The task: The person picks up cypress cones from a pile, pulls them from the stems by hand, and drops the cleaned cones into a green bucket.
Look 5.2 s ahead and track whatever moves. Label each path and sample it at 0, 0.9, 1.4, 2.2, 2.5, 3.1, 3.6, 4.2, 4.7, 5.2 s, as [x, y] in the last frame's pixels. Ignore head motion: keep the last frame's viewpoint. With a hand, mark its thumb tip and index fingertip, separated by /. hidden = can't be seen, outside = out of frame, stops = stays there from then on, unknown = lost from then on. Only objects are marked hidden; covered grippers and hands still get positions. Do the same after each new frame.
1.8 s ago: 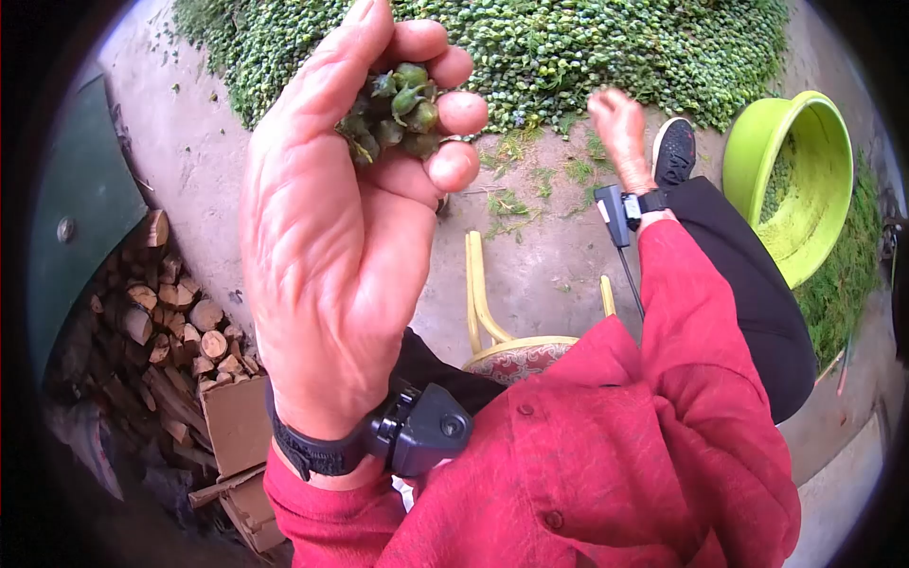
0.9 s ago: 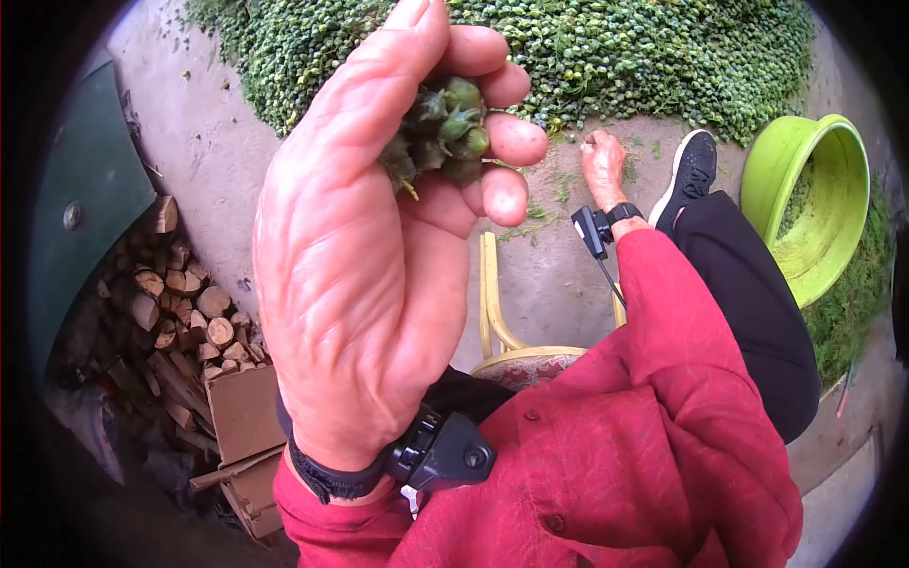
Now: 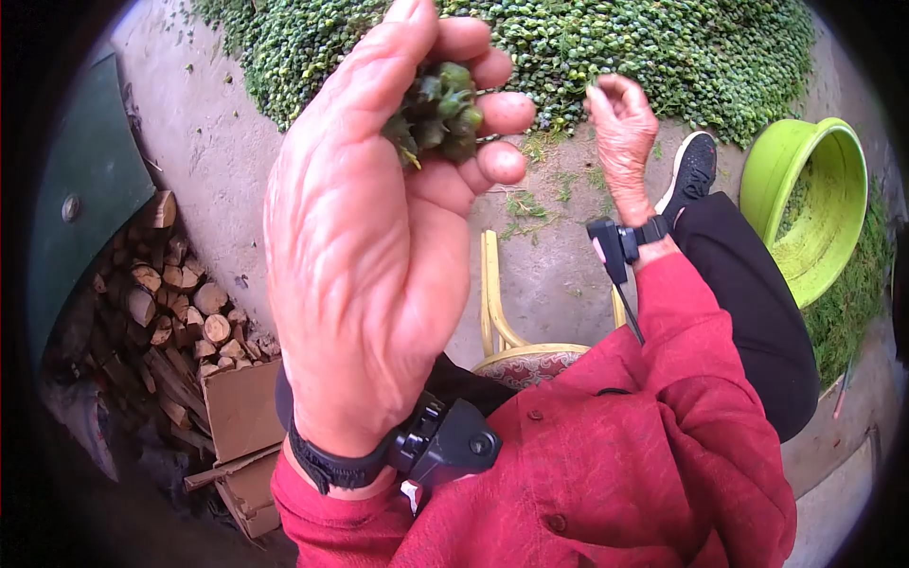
handful of green cypress cones: [436, 112] [483, 125] [438, 96] [496, 93] [620, 117] [737, 315] hidden hidden hidden hidden
left hand: outside/[496, 26] outside/[568, 22] outside/[520, 1] outside/[521, 17] outside/[654, 22] [830, 382]/[818, 295] [791, 500]/[814, 423] unknown
right hand: [587, 92]/[596, 83] [595, 201]/[590, 185] [579, 142]/[584, 138] [689, 83]/[740, 50] [748, 178]/[775, 126] [810, 213]/[783, 201] [777, 337]/[765, 316] [839, 263]/[824, 236] [591, 128]/[578, 128] [504, 98]/[530, 93]

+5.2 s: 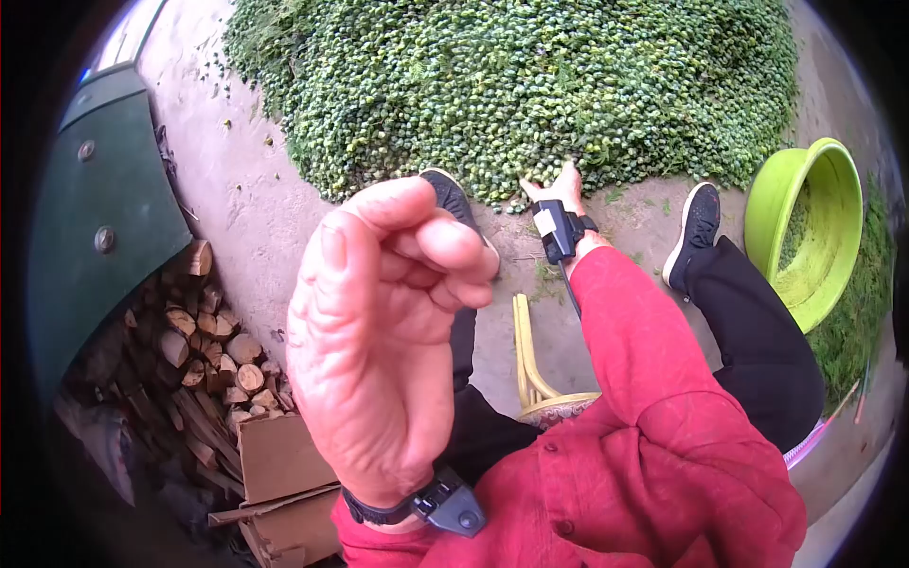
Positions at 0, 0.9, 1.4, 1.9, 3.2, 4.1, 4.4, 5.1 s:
handful of green cypress cones: hidden [605, 143] [741, 317] [758, 213] [718, 167] [710, 161] [706, 160] [720, 166]
left hand: [303, 233]/[410, 179] [426, 157]/[479, 139] [616, 111]/[729, 106] [713, 94]/[769, 100] [610, 41]/[704, 33] [631, 37]/[711, 47] [643, 39]/[712, 43] [645, 44]/[713, 56]
right hand: [527, 169]/[550, 162] [643, 98]/[608, 104] unknown

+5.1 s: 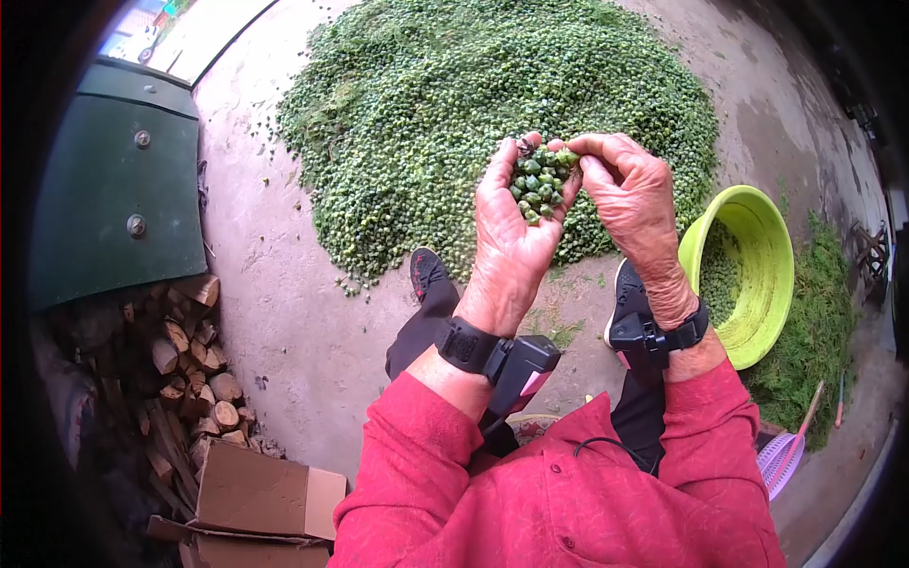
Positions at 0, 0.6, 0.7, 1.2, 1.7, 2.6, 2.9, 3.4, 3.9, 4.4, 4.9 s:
handful of green cypress cones: [540, 180] [546, 187] [545, 187] [535, 175] [556, 184] hidden hidden [713, 214] [779, 271] [786, 284] [773, 281]
left hand: [500, 142]/[529, 139] [514, 142]/[540, 142] [509, 141]/[535, 141] [496, 135]/[525, 130] [465, 139]/[529, 125] [677, 245]/[656, 193] [672, 225]/[671, 193] [613, 177]/[617, 168] [620, 188]/[623, 189] [633, 211]/[631, 209] [642, 218]/[634, 217]
right hand: [588, 157]/[573, 150] [586, 165]/[569, 156] [585, 161]/[561, 143] [616, 130]/[604, 118] [605, 143]/[570, 132] [621, 207]/[596, 197] [643, 197]/[612, 196] [736, 194]/[723, 187] [801, 274]/[790, 254] [803, 283]/[793, 270] [790, 278]/[791, 276]

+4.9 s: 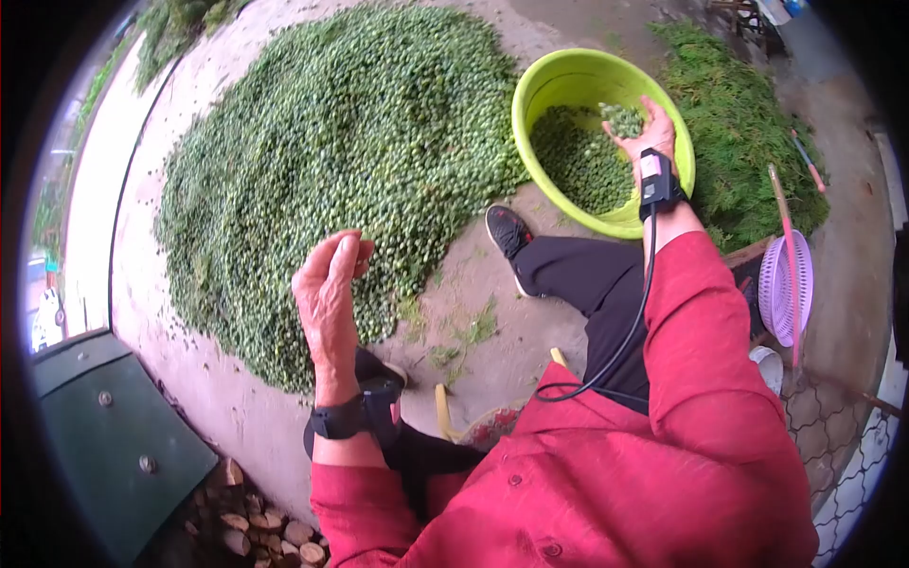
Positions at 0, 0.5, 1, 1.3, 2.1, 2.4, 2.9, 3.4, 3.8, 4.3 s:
handful of green cypress cones: hidden hidden hidden hidden [358, 272] [277, 294] [280, 283] [283, 271] [287, 260] [298, 276]
left hand: [346, 238]/[358, 233] [276, 257]/[292, 245] [236, 298]/[247, 282] [230, 309]/[241, 295] [242, 307]/[249, 298] [248, 303]/[264, 284] [247, 297]/[264, 273] [256, 279]/[268, 255] [250, 258]/[262, 239] [263, 259]/[271, 246]
right hand: [634, 103]/[641, 98] [593, 110]/[596, 109] [463, 312]/[459, 293] [426, 282]/[432, 286] [349, 263]/[352, 255] [268, 313]/[262, 301] [265, 340]/[247, 329] [252, 315]/[252, 310] [252, 230]/[250, 230] [250, 235]/[250, 234]

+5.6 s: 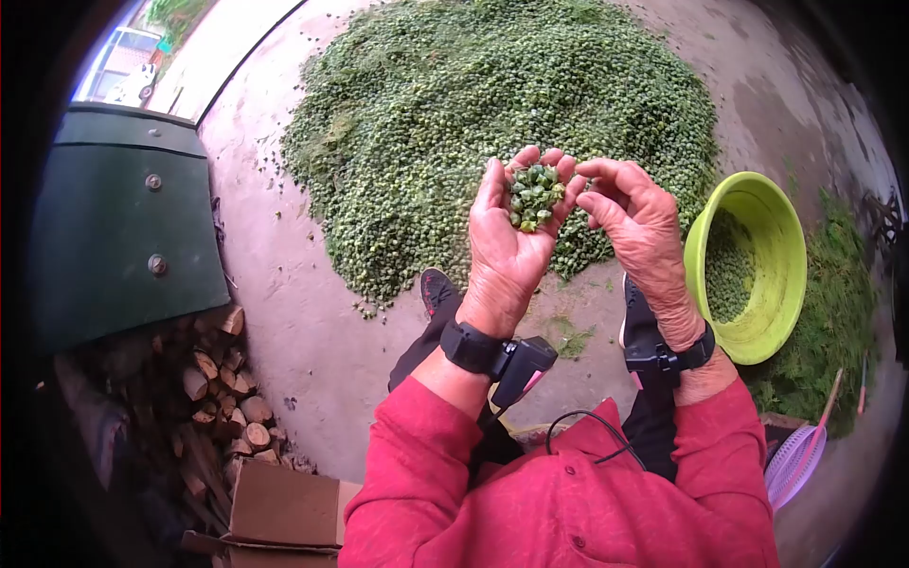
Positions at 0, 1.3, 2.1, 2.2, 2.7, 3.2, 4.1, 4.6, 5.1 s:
handful of green cypress cones: [534, 196] [542, 207] [566, 223] [569, 224] [571, 234] [536, 202] [538, 195] [541, 196] [557, 221]
left hand: [488, 162]/[530, 151] [527, 169]/[545, 167] [527, 169]/[575, 182] [545, 175]/[578, 186] [566, 192]/[583, 201] [506, 164]/[535, 155] [501, 166]/[540, 144] [503, 167]/[543, 147] [557, 186]/[563, 176]
right hand: [583, 197]/[580, 173] [577, 274]/[575, 261] [581, 180]/[573, 179] [585, 178]/[579, 177] [587, 180]/[583, 186] [589, 221]/[578, 211] [558, 223]/[553, 188] [574, 192]/[571, 183] [582, 188]/[578, 185]

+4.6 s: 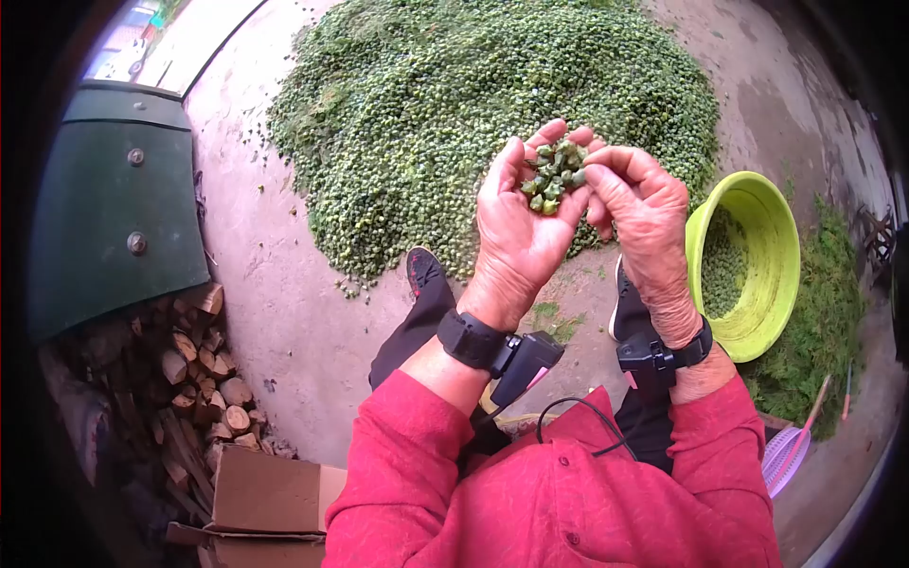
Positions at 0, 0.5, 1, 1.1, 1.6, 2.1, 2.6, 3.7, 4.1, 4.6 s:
handful of green cypress cones: [552, 175] [569, 203] [569, 210] [565, 206] [549, 178] [559, 194] [558, 183] [573, 210] [577, 209] [758, 217]
left hand: [513, 140]/[559, 122] [572, 165]/[577, 155] [581, 175]/[581, 170] [575, 172]/[575, 165] [502, 135]/[558, 130] [503, 139]/[582, 135] [491, 141]/[567, 137] [514, 158]/[555, 115] [441, 132]/[495, 113] [462, 132]/[483, 130]
right hand: [591, 173]/[587, 163] [598, 169]/[592, 167] [606, 163]/[600, 162] [614, 156]/[611, 153] [608, 156]/[599, 142] [570, 163]/[577, 126] [613, 146]/[616, 130] [600, 167]/[562, 165] [610, 157]/[564, 162] [773, 212]/[763, 199]

